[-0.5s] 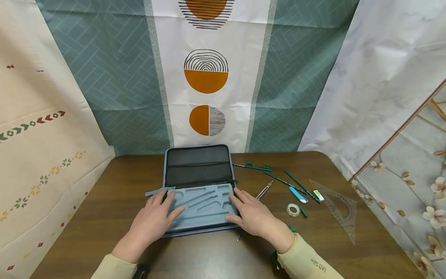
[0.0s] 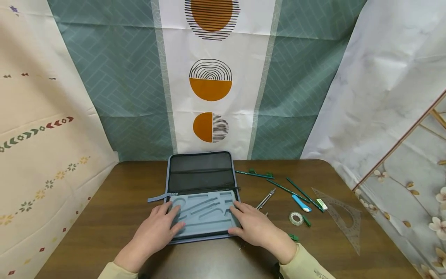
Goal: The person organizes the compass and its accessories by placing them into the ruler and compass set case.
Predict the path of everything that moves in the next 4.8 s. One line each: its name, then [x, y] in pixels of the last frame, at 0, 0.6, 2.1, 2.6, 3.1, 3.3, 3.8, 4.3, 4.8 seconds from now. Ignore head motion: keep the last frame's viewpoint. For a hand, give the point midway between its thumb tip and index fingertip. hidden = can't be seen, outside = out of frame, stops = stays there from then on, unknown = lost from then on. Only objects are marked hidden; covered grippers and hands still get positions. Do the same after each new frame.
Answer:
blue zippered compass set case: [204, 197] [204, 197] [215, 192] stops
left hand: [180, 216] [181, 221] [192, 214] [191, 216] [187, 217] [184, 222] [182, 226] stops
right hand: [227, 220] [229, 220] [240, 216] [240, 217] [240, 217] [240, 217] [240, 217] [240, 216] [254, 213]

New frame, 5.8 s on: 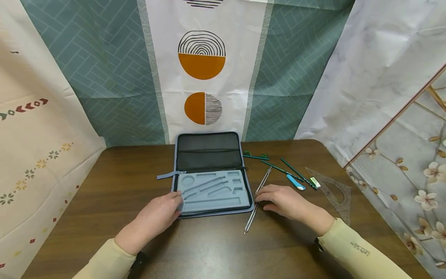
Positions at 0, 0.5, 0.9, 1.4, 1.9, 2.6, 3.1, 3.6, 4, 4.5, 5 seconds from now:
silver metal compass: [251, 218] [252, 219] [253, 218] [255, 218] [256, 216] [237, 193] [215, 184] [204, 185] [198, 187] stops
right hand: [258, 206] [259, 209] [260, 210] [262, 211] [264, 208] [249, 189] [228, 180] [215, 181] [210, 183] [209, 185] [207, 184]

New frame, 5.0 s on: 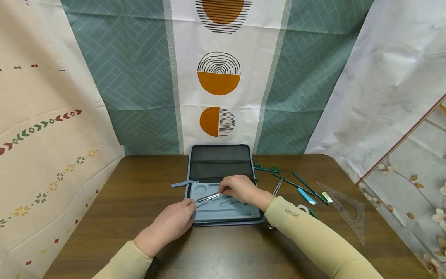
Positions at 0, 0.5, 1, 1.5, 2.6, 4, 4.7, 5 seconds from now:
right hand: [219, 194] [218, 195] [221, 194] [243, 185] [277, 189] [280, 190] [285, 191] [287, 192]

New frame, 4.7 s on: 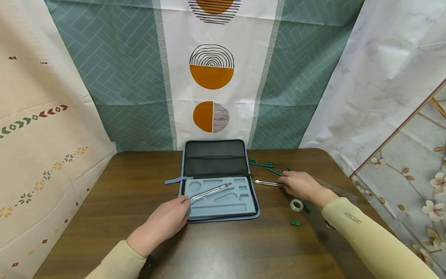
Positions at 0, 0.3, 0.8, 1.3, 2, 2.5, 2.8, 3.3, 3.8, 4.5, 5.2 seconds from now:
silver metal compass: [270, 184] [271, 183] [271, 182] [272, 180] [273, 182] [276, 178] [272, 175] [258, 176] [236, 183] [217, 191] [209, 195]
right hand: [280, 186] [282, 187] [279, 186] [279, 182] [282, 185] [284, 180] [281, 177] [267, 176] [246, 181] [226, 188] [216, 193]

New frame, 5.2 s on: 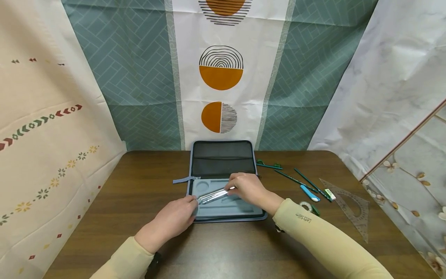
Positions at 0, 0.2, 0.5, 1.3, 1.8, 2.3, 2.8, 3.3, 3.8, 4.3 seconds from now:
right hand: [223, 193] [223, 195] [223, 195] [223, 196] [223, 196] [223, 196] [223, 196] [227, 194] [245, 177] [257, 168]

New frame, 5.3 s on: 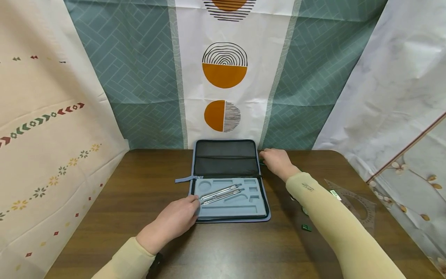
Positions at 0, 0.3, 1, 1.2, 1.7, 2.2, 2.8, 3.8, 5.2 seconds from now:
small green compass accessory: hidden hidden hidden hidden hidden hidden hidden [260, 179] [252, 198]
right hand: [260, 160] [259, 160] [260, 159] [260, 160] [261, 159] [265, 158] [269, 165] [263, 184] [254, 199]

